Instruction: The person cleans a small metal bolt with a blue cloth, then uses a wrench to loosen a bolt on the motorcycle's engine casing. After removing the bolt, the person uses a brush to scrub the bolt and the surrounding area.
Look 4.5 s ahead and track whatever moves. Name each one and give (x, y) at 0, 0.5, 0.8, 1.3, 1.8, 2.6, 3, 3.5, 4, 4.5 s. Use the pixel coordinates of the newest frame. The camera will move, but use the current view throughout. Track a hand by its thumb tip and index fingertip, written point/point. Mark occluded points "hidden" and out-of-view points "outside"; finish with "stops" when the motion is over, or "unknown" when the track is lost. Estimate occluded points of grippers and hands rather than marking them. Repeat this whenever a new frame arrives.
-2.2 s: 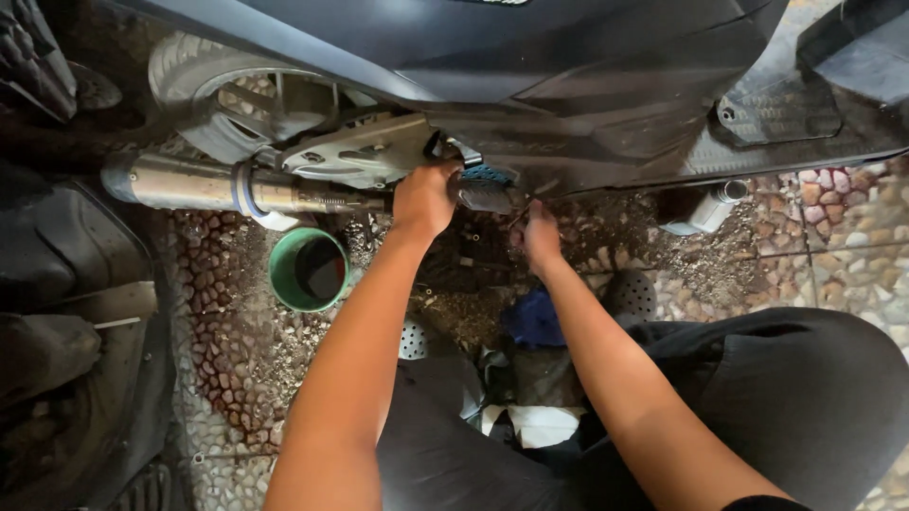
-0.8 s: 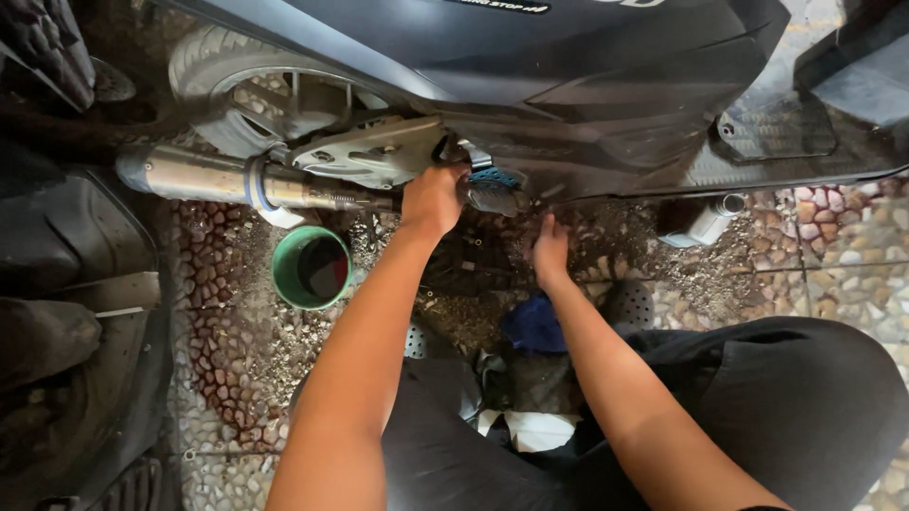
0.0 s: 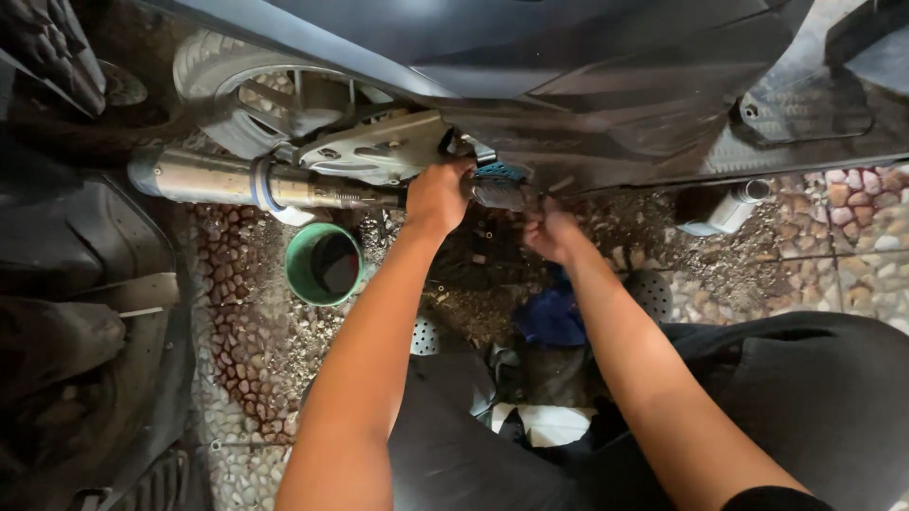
silver metal wrench: (545, 203) (607, 202) (575, 208) (552, 205) (597, 203) (528, 212) (541, 209) (545, 201) (559, 203) (608, 205)
right hand: (546, 193)/(534, 210) (596, 196)/(601, 192) (579, 199)/(590, 201) (558, 197)/(538, 208) (586, 201)/(599, 201) (533, 218)/(527, 221) (537, 217)/(535, 215) (548, 199)/(542, 204) (562, 202)/(560, 203) (596, 208)/(604, 201)

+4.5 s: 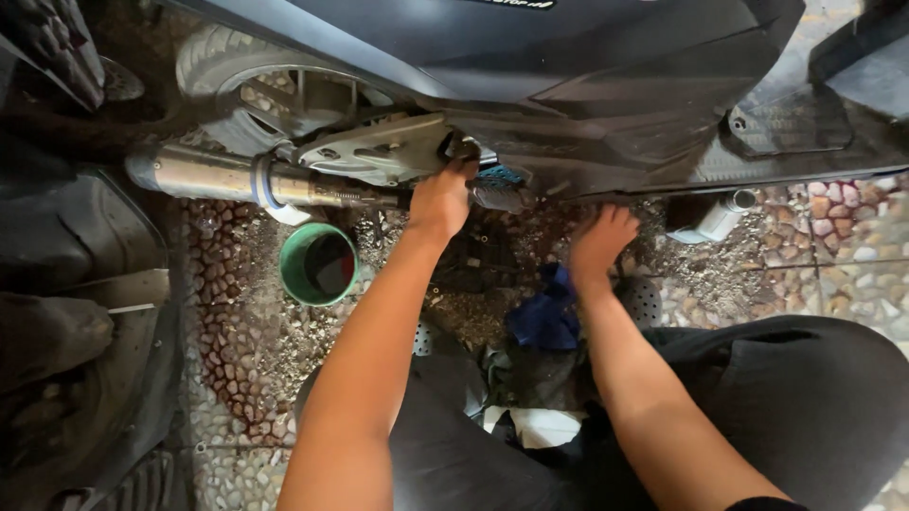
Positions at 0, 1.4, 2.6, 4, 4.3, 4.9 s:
silver metal wrench: (604, 207) (546, 204) (625, 207) (541, 207) (525, 212) (603, 209)
right hand: (592, 210)/(600, 203) (554, 202)/(546, 201) (606, 206)/(616, 193) (535, 213)/(520, 218) (519, 209)/(501, 208) (590, 203)/(594, 202)

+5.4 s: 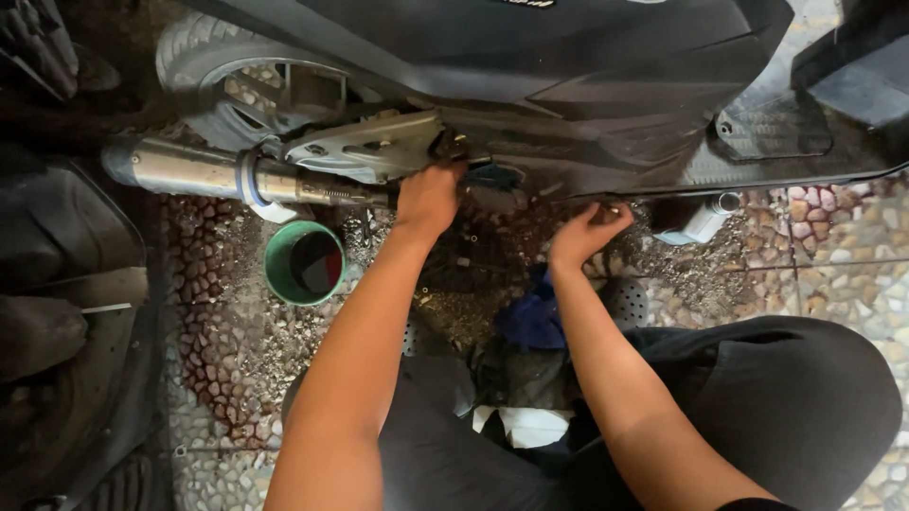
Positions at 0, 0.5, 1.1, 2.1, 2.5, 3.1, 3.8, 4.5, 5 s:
silver metal wrench: (608, 209) (501, 228) (533, 206) (557, 210) (573, 218) (532, 206) (575, 211) (609, 209) (603, 215)
right hand: (596, 206)/(619, 200) (521, 238)/(513, 232) (533, 212)/(523, 210) (549, 206)/(548, 204) (566, 219)/(570, 211) (533, 208)/(530, 209) (564, 206)/(571, 203) (580, 216)/(595, 199) (579, 209)/(589, 194)

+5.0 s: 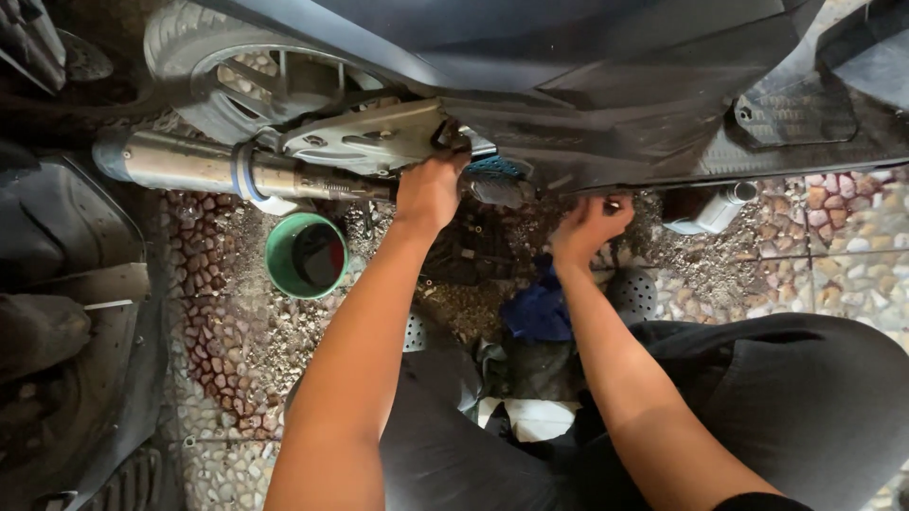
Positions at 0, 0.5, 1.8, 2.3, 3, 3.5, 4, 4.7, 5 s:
silver metal wrench: (611, 206) (547, 205) (534, 204) (535, 203) (564, 213) (538, 206) (533, 205) (518, 210) (513, 209)
right hand: (586, 199)/(597, 184) (548, 213)/(550, 209) (537, 203)/(524, 196) (529, 207)/(531, 195) (563, 224)/(558, 226) (535, 210)/(525, 211) (528, 211)/(516, 214) (509, 201)/(508, 195) (510, 208)/(508, 204)

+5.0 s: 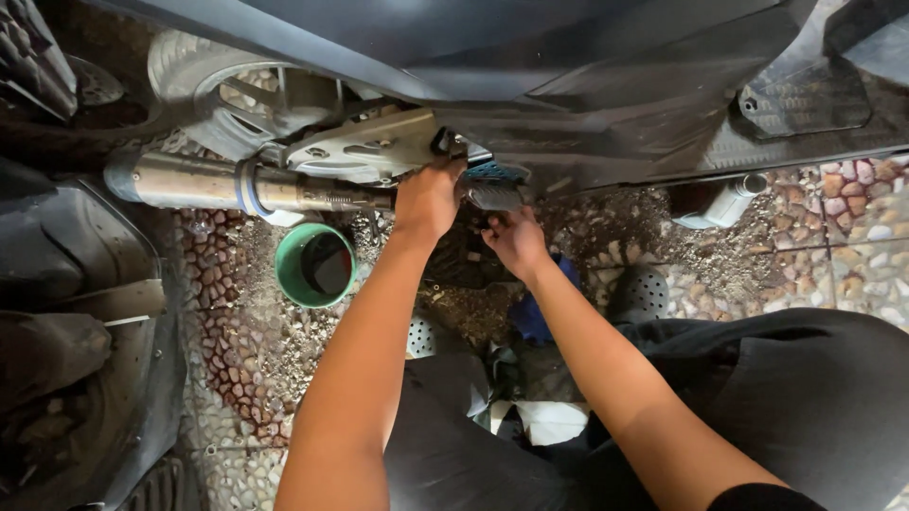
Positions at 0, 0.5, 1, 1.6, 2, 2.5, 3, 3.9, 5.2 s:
silver metal wrench: (516, 210) (512, 214) (511, 214) (521, 208) (517, 213) (551, 210) (591, 208) (627, 202) (490, 247)
right hand: (513, 209)/(511, 205) (512, 207)/(504, 206) (509, 206)/(503, 206) (519, 205)/(517, 198) (517, 210)/(519, 214) (560, 202)/(546, 203) (593, 208)/(602, 201) (608, 201)/(618, 186) (515, 261)/(508, 266)

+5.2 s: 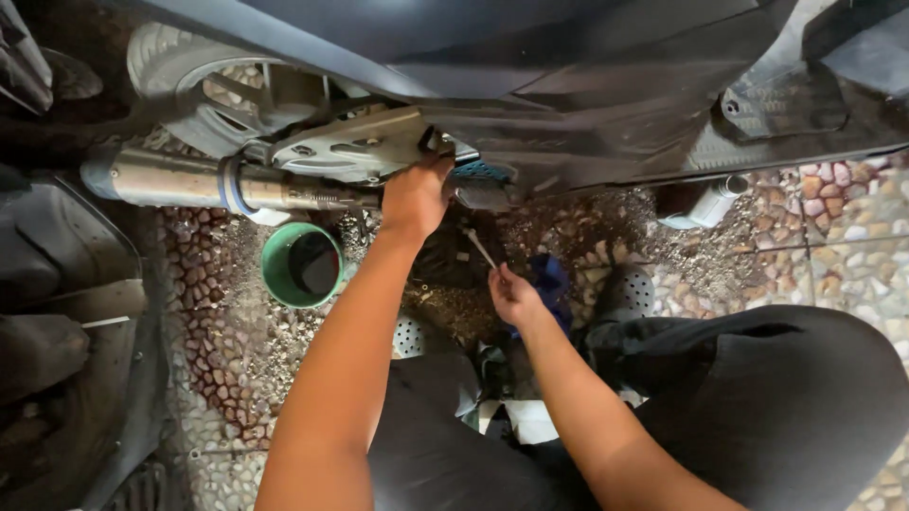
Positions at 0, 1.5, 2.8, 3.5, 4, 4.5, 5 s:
silver metal wrench: (481, 248) (529, 211) (608, 206) (541, 211) (529, 202) (523, 204) (519, 204)
left hand: (446, 187)/(451, 161) (447, 168)/(444, 154) (438, 169)/(447, 150) (436, 183)/(445, 142) (441, 183)/(450, 143) (441, 180)/(448, 141) (441, 173)/(448, 139)
right hand: (506, 262)/(500, 268) (530, 210)/(527, 201) (582, 210)/(589, 195) (541, 223)/(535, 220) (529, 196)/(527, 185) (526, 197)/(521, 195) (521, 200)/(522, 201)

